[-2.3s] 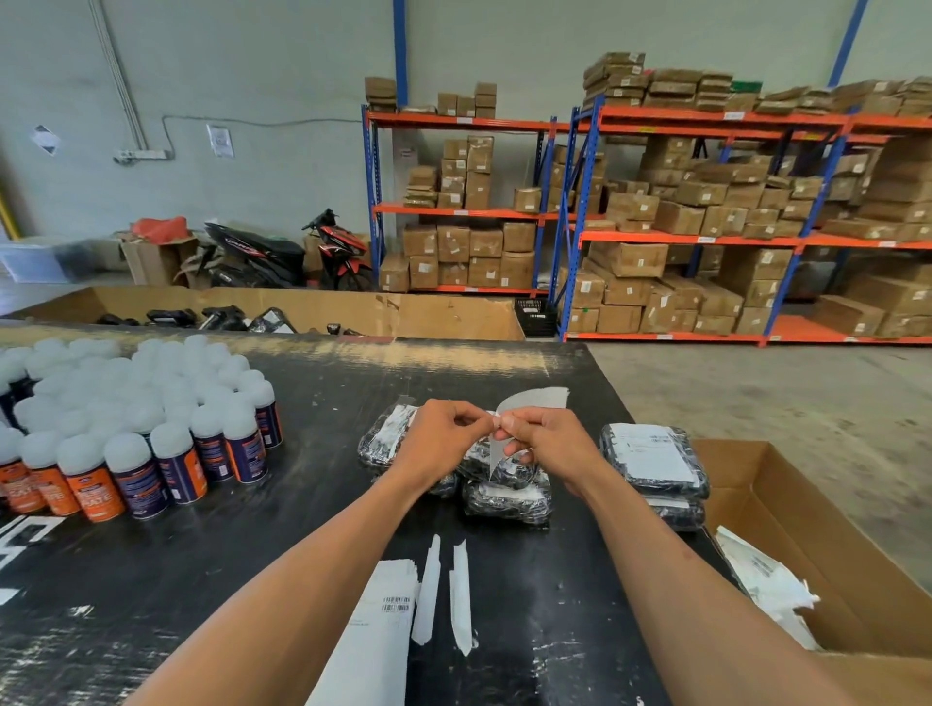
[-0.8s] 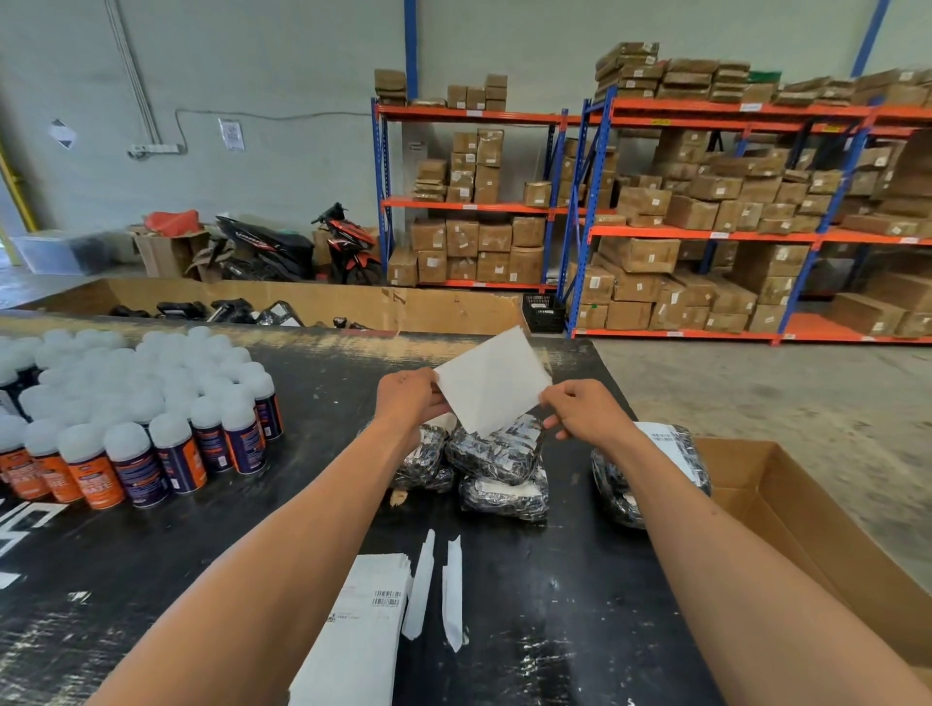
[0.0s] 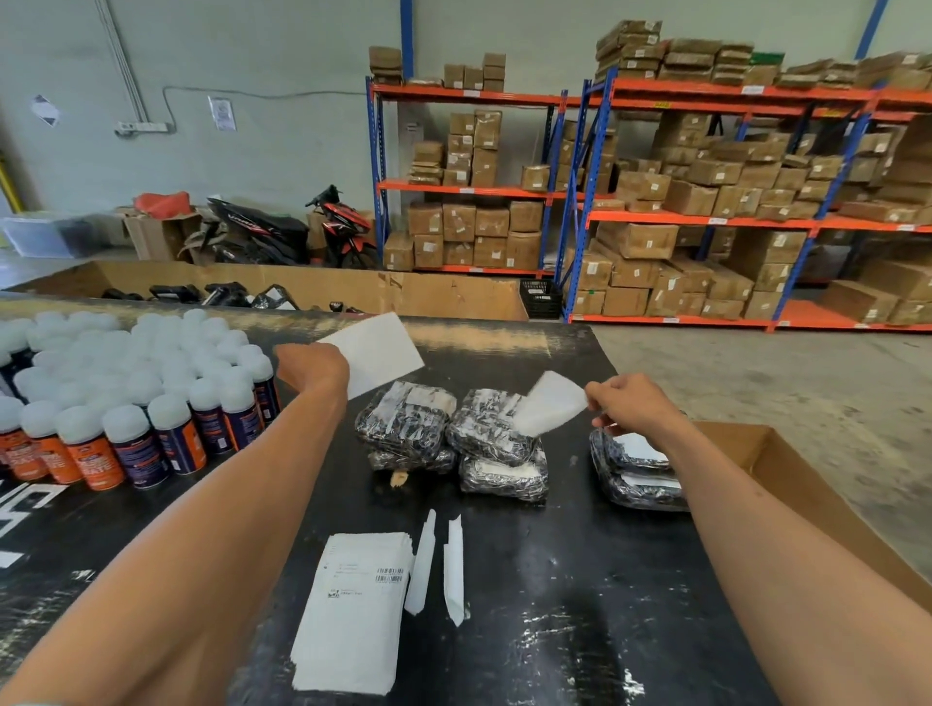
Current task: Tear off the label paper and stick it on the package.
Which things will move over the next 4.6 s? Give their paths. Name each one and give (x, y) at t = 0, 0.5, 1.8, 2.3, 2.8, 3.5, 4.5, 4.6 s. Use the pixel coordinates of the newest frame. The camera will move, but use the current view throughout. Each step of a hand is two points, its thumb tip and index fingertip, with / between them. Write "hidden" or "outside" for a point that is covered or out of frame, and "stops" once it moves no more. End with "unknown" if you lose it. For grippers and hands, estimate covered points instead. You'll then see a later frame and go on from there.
white shipping label: (373, 352) (409, 371) (516, 375) (514, 379) (496, 399) (500, 411) (502, 419) (503, 420)
translucent label backing paper: (548, 403) (449, 514) stops
left hand: (325, 359)/(324, 357) (372, 346)/(381, 354) (473, 360)/(466, 377) (489, 380)/(486, 380) (471, 395)/(472, 394) (471, 406)/(472, 403) (484, 426)/(461, 408) (482, 427)/(462, 407)
right hand: (593, 393)/(594, 413) (458, 497)/(474, 498) (537, 367)/(532, 374) (536, 370)/(527, 370) (514, 417)/(522, 406) (513, 421)/(524, 411) (518, 426)/(546, 420) (528, 427)/(544, 421)

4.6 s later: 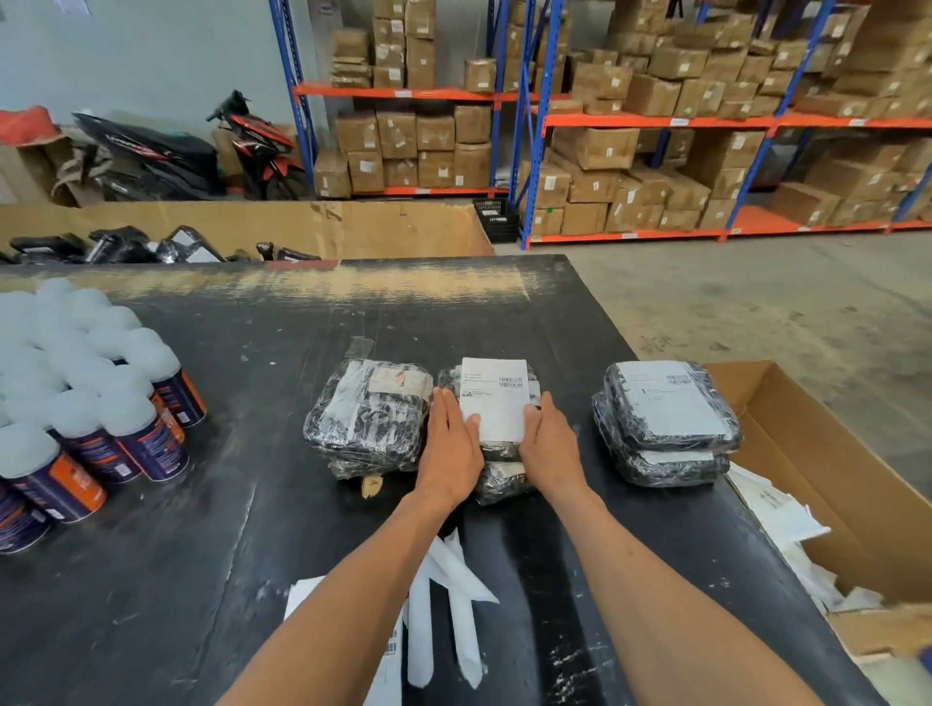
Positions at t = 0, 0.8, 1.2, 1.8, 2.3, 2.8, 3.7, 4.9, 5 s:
white shipping label: (494, 399) (494, 399) (494, 399) (494, 399) (494, 399) (494, 396) (648, 336) (695, 363) (695, 364)
black plastic-wrapped package: (491, 412) (491, 412) (491, 412) (491, 412) (491, 412) (494, 408) (647, 348) (692, 376) (692, 378)
left hand: (473, 416)/(443, 390) (485, 389)/(473, 358) (470, 376)/(457, 367) (461, 353)/(459, 373) (447, 357)/(447, 353) (478, 400)/(452, 377) (630, 334)/(590, 316) (680, 370)/(620, 351) (680, 369)/(619, 351)
right hand: (531, 409)/(546, 395) (511, 383)/(510, 357) (526, 372)/(545, 380) (534, 361)/(548, 372) (535, 374)/(544, 371) (515, 394)/(539, 372) (674, 337)/(675, 321) (712, 361)/(715, 343) (711, 361)/(714, 342)

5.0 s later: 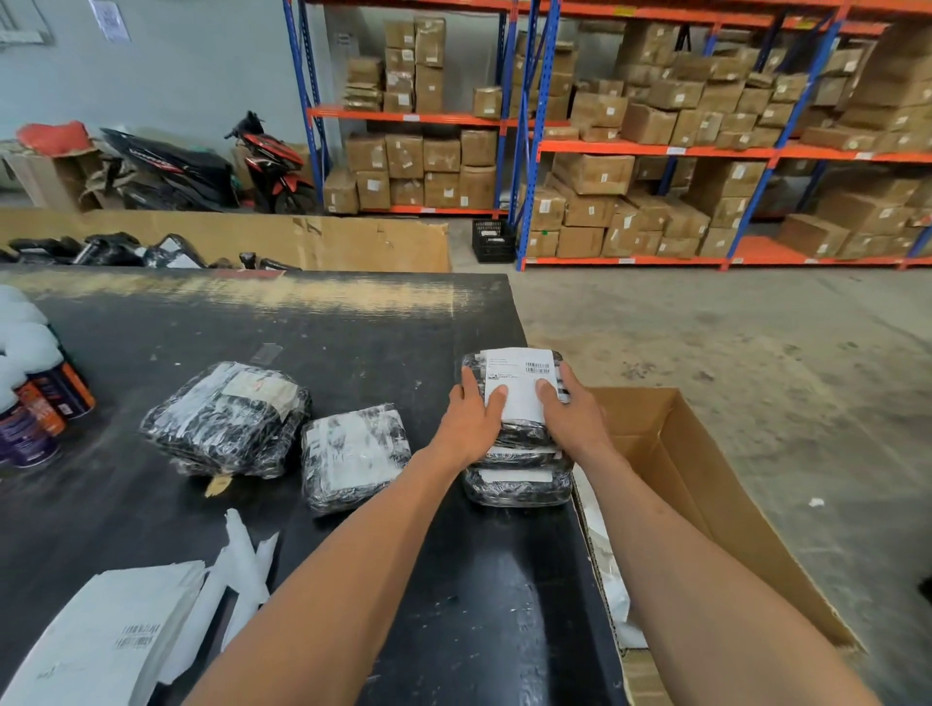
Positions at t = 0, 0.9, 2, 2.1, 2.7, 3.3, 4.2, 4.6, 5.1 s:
white shipping label: (109, 638) (109, 638) (157, 527) (146, 488) (150, 443) (160, 453) (234, 511) (240, 505) (234, 474)
left hand: (505, 386)/(465, 367) (156, 517)/(120, 547) (89, 566)/(98, 557) (88, 529)/(94, 522) (100, 476)/(93, 473) (123, 479)/(122, 472) (147, 467)/(162, 501) (156, 477)/(166, 487) (146, 451)/(157, 463)
right hand: (544, 381)/(563, 363) (233, 487)/(279, 472) (133, 510)/(172, 527) (135, 490)/(164, 508) (148, 504)/(152, 506) (165, 490)/(163, 502) (185, 476)/(172, 491) (168, 479)/(173, 487) (212, 474)/(207, 492)

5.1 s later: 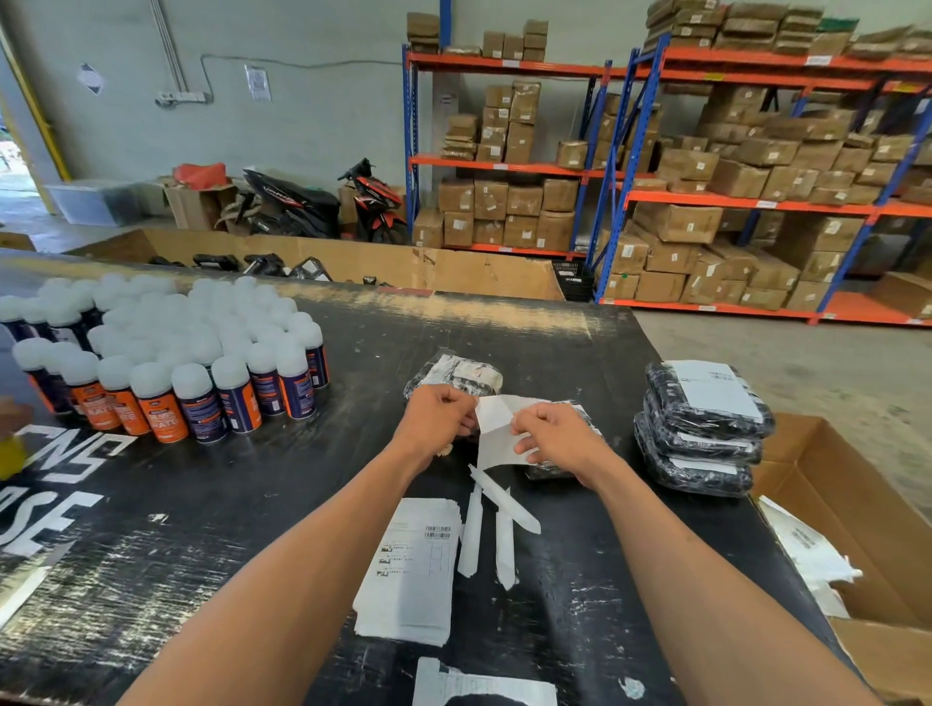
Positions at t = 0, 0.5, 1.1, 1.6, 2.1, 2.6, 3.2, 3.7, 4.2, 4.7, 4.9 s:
white shipping label: (507, 428) (497, 400) (409, 377) (457, 396) (488, 404) (573, 392) (595, 398) (583, 407) (578, 407) (576, 412) (578, 417)
translucent label backing paper: (508, 437) (515, 417) (546, 410) (481, 522) (488, 544) (488, 544) (488, 544) (488, 544) (488, 544) (488, 544) hidden
left hand: (472, 398)/(474, 408) (436, 385)/(449, 396) (342, 385)/(330, 390) (387, 374)/(392, 382) (447, 365)/(447, 374) (546, 375)/(540, 398) (553, 411)/(552, 409) (539, 429)/(545, 427) (535, 431)/(540, 431) (538, 439)/(538, 430) (546, 436)/(525, 406)
right hand: (517, 419)/(513, 432) (564, 424)/(563, 440) (599, 419)/(603, 444) (515, 487)/(525, 489) (516, 403)/(518, 444) (591, 382)/(585, 388) (610, 418)/(607, 412) (593, 429)/(590, 419) (586, 428)/(586, 417) (576, 453)/(580, 419) (579, 441)/(575, 412)

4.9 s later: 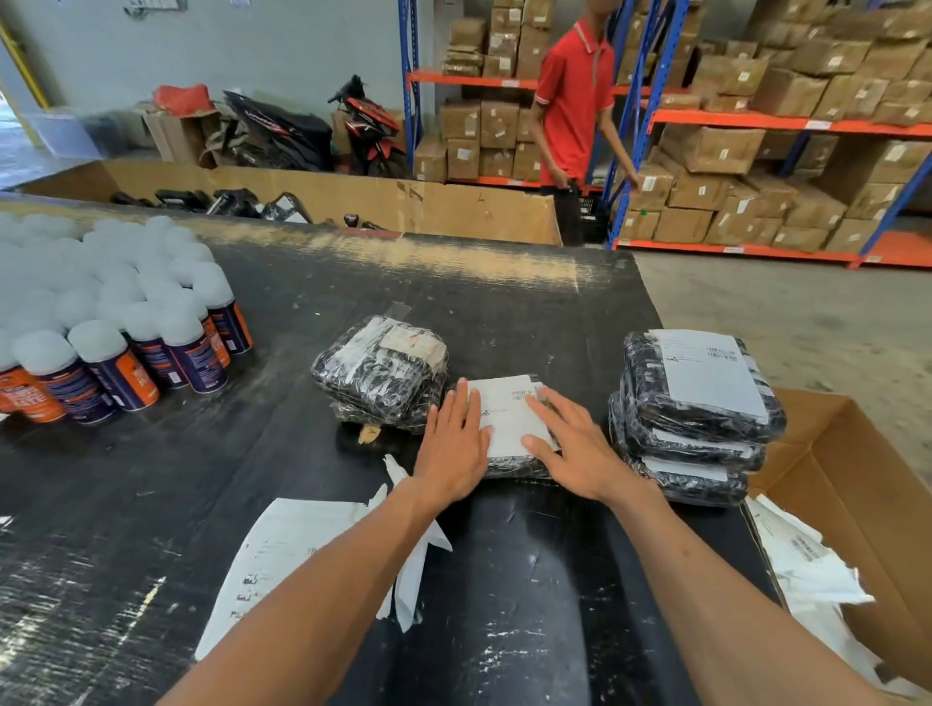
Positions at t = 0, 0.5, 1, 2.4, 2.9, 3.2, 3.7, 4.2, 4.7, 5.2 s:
black plastic-wrapped package: (508, 431) (508, 431) (508, 431) (508, 431) (508, 431) (508, 431) (508, 431) (506, 442) (550, 425) (556, 421)
white shipping label: (508, 415) (508, 415) (508, 415) (508, 415) (508, 415) (508, 415) (508, 415) (511, 429) (551, 411) (557, 409)
left hand: (486, 426)/(467, 387) (484, 432)/(470, 397) (507, 417)/(501, 385) (496, 404)/(475, 395) (482, 388)/(472, 396) (495, 383)/(466, 392) (488, 389)/(464, 384) (494, 418)/(474, 392) (536, 404)/(512, 385) (537, 402)/(524, 391)
right hand: (526, 435)/(528, 396) (506, 406)/(500, 379) (536, 410)/(544, 381) (538, 398)/(561, 387) (540, 392)/(557, 394) (523, 381)/(563, 393) (551, 400)/(555, 401) (530, 422)/(550, 397) (567, 407)/(580, 399) (580, 422)/(588, 406)

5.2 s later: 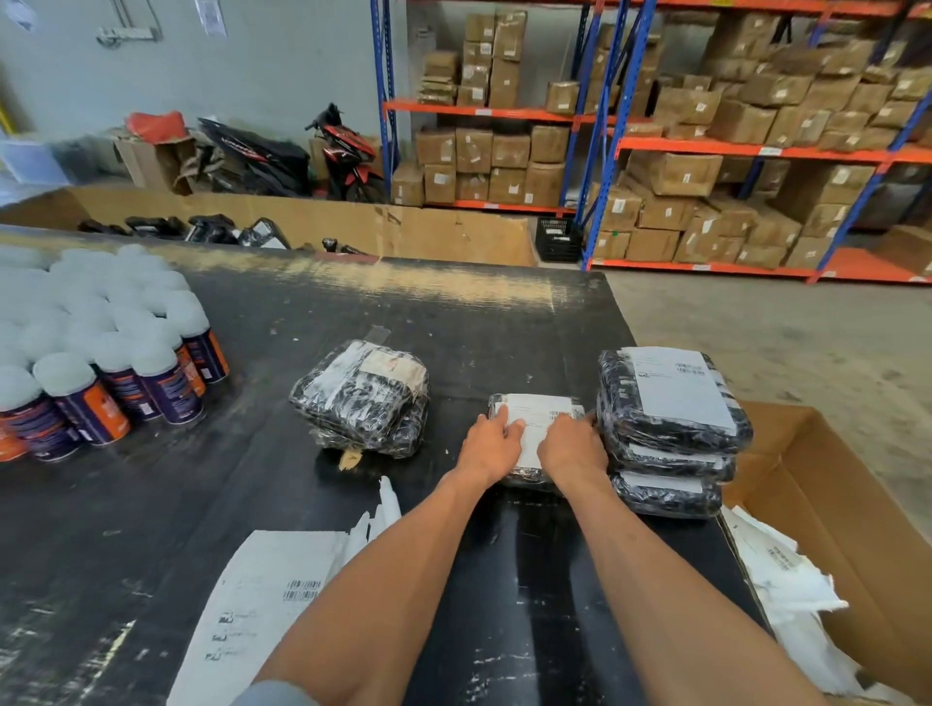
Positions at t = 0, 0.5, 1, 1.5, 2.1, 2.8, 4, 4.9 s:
white shipping label: (259, 611) (259, 611) (259, 611) (258, 647) (232, 522) (272, 571) (284, 483) (180, 424)
translucent label backing paper: hidden hidden hidden hidden hidden hidden (310, 489) (358, 492)
left hand: (516, 422)/(503, 411) (345, 482)/(343, 489) (279, 594)/(277, 560) (268, 570)/(271, 542) (214, 479)/(215, 465) (241, 505)/(263, 495) (215, 461)/(226, 473) (54, 424)/(69, 425)
right hand: (559, 440)/(567, 424) (381, 476)/(405, 497) (294, 597)/(341, 581) (300, 567)/(342, 571) (274, 551)/(280, 555) (264, 492)/(249, 513) (325, 489)/(331, 514) (432, 497)/(433, 535)

